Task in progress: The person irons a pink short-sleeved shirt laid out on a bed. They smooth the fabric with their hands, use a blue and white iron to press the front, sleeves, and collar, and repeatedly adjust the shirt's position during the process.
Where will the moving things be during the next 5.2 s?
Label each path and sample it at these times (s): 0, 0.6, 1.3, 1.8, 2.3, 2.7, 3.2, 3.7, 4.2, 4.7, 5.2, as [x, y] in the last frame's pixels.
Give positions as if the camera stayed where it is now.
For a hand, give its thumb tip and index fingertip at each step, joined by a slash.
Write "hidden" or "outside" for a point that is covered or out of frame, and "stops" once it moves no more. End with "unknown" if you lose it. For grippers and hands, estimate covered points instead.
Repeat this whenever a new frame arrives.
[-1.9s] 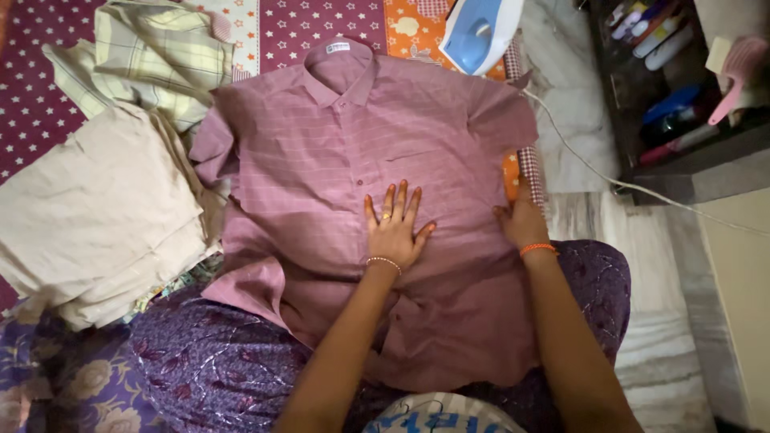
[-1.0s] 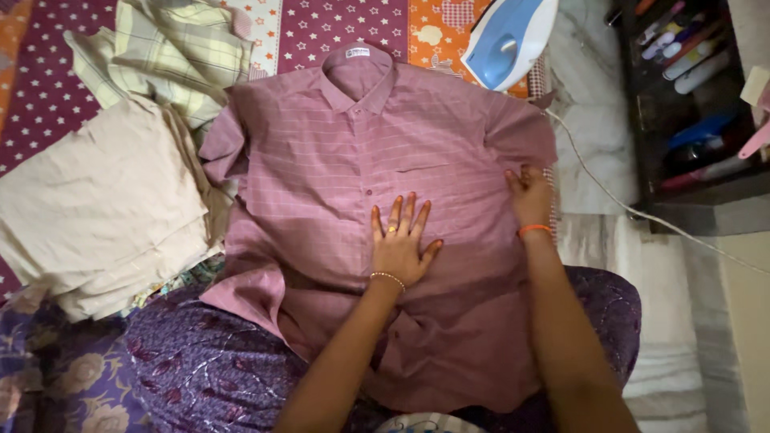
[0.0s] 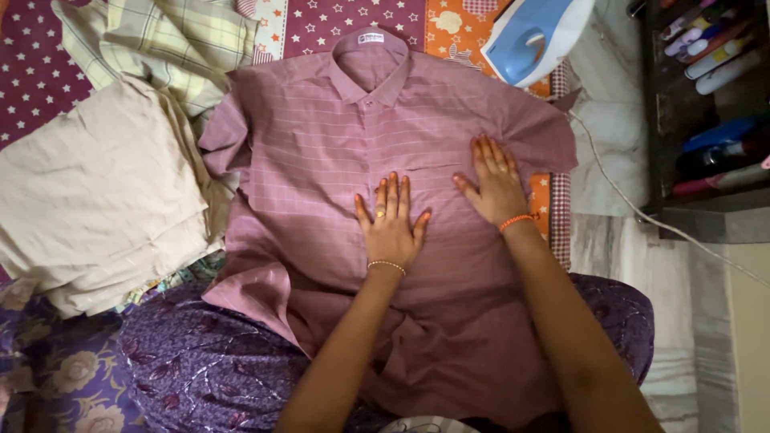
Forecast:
blue and white iron: [535, 38] [535, 38] [487, 53] [476, 229] [453, 191] [443, 177] [467, 246] [468, 265] [444, 186] [473, 201] [505, 260]
left hand: [427, 212]/[402, 177] [456, 231]/[443, 189] [479, 276]/[482, 233] [478, 350]/[490, 307] [417, 304]/[420, 290] [411, 295]/[412, 292] [412, 319]/[415, 293] [409, 315]/[406, 293] [404, 293]/[398, 285] [411, 284]/[407, 273] [403, 278]/[411, 264]
right hand: [456, 178]/[476, 139] [508, 112]/[539, 89] [496, 82]/[489, 26] [456, 257]/[441, 219] [437, 210]/[418, 178] [426, 194]/[410, 161] [451, 263]/[434, 227] [446, 280]/[434, 247] [423, 191]/[413, 162] [454, 217]/[444, 178] [492, 283]/[481, 239]

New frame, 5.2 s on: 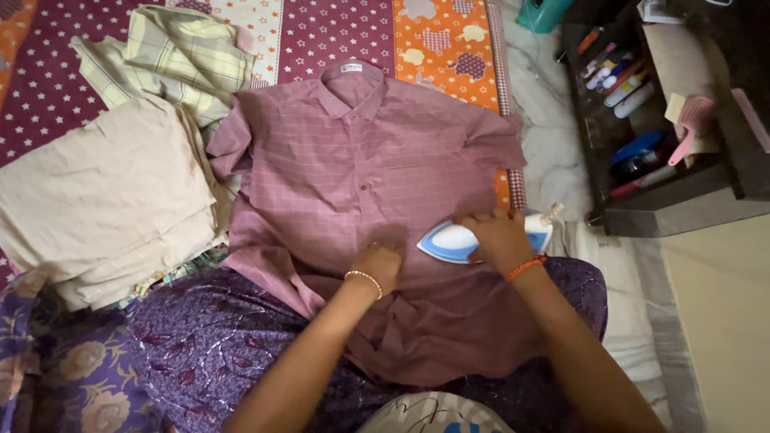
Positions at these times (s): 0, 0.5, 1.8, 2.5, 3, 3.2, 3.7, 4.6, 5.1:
blue and white iron: [481, 238] [472, 203] [429, 180] [430, 161] [453, 241] [455, 253] [473, 201] [474, 241] [531, 133]
left hand: [392, 265]/[399, 254] [396, 274]/[397, 264] [396, 214]/[394, 222] [388, 221]/[388, 217] [371, 201]/[369, 210] [378, 205]/[378, 212] [383, 217]/[380, 216] [369, 201]/[368, 203] [429, 219]/[415, 182]
right hand: [472, 260]/[459, 221] [462, 221]/[450, 183] [414, 189]/[407, 157] [415, 173]/[406, 136] [441, 256]/[428, 220] [441, 270]/[428, 237] [457, 210]/[458, 174] [463, 258]/[452, 221] [523, 142]/[539, 103]

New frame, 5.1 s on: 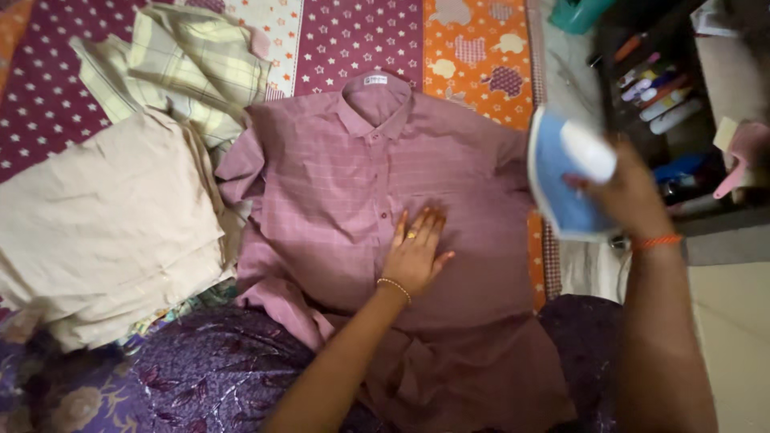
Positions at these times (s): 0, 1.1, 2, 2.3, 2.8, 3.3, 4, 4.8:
pink short-sleeved shirt: [390, 241] [390, 241] [390, 241] [397, 241] [450, 229] [438, 230] [433, 235] [435, 241]
blue and white iron: [575, 171] [505, 45] stops
left hand: [454, 252]/[441, 212] [435, 228]/[418, 189] [288, 221]/[245, 211] [295, 205]/[265, 201] [329, 174]/[312, 154] [304, 224]/[288, 193] [306, 213]/[297, 212] [306, 197]/[286, 188]
right hand: [566, 181]/[587, 138] [499, 98]/[529, 60] [522, 209]/[541, 179] [516, 202]/[524, 174] [614, 174]/[639, 143] [511, 206]/[511, 190] [383, 363]/[382, 334] [440, 425]/[418, 424]

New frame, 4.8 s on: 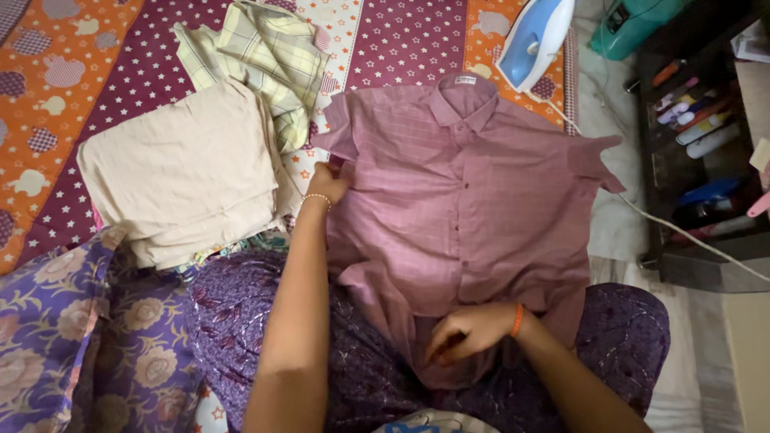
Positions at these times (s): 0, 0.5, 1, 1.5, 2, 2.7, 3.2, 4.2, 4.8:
pink short-sleeved shirt: [460, 216] [462, 217] [458, 220] [463, 207] [462, 212] [471, 210] [477, 218] [469, 229] [466, 228]
left hand: [350, 175]/[333, 167] [336, 155]/[325, 134] [350, 156]/[346, 142] [350, 150]/[337, 113] [352, 188]/[333, 146] [403, 264]/[409, 219] [376, 318]/[401, 321] [438, 363]/[441, 356] [453, 387]/[454, 360]
right hand: [449, 362]/[429, 363] [550, 198]/[543, 187] [584, 174]/[596, 168] [613, 159]/[635, 141] [575, 216]/[602, 210] [570, 315]/[557, 287] [607, 363]/[571, 347] [476, 378]/[475, 367] [501, 321]/[501, 335]

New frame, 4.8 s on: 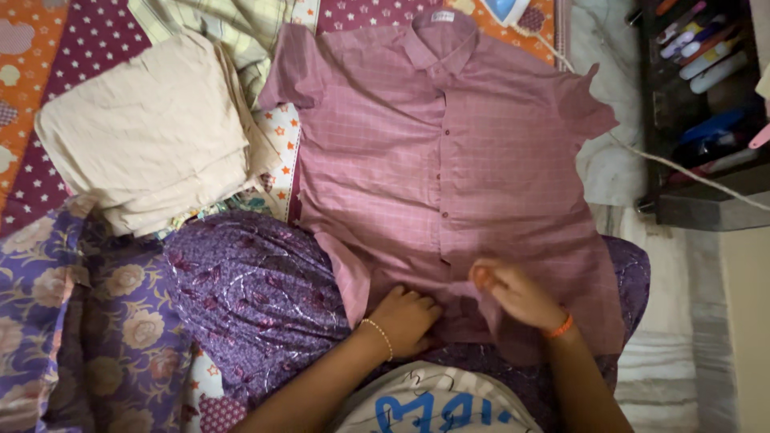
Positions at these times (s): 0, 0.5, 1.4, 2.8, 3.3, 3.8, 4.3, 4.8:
pink short-sleeved shirt: [443, 186] [444, 185] [439, 182] [442, 180] [438, 160] [432, 162] [427, 153] [433, 148]
left hand: [433, 344]/[434, 319] [447, 337]/[440, 323] [425, 297]/[430, 281] [372, 361]/[380, 334] [404, 174]/[402, 131] [398, 163]/[391, 117] [365, 126]/[342, 92] [361, 54]/[353, 35]
right hand: [477, 276]/[478, 290] [493, 259]/[490, 285] [482, 307]/[475, 284] [486, 364]/[475, 359] [420, 93]/[420, 70] [421, 45]/[427, 41] [409, 115]/[414, 87] [402, 130]/[408, 107]

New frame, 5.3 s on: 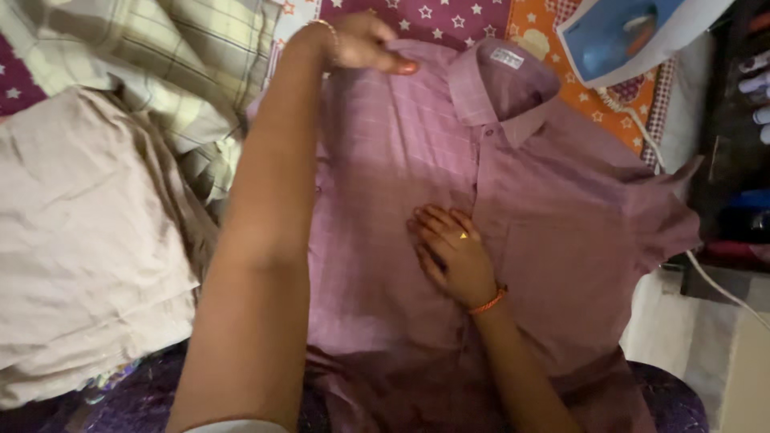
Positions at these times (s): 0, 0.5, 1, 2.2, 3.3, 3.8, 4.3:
pink short-sleeved shirt: [469, 259] [473, 257] [470, 261] [468, 315] [464, 312] [453, 302] [459, 299]
left hand: [407, 79]/[383, 72] [439, 65]/[442, 52] [424, 43]/[435, 9] [304, 233]/[292, 189] [290, 322]/[300, 309] [289, 273]/[301, 263] [282, 266]/[296, 248]
right hand: [420, 249]/[412, 221] [417, 249]/[408, 227] [418, 231]/[425, 192] [333, 356]/[331, 313] [389, 319]/[377, 281] [346, 402]/[320, 389] [320, 311]/[302, 275]

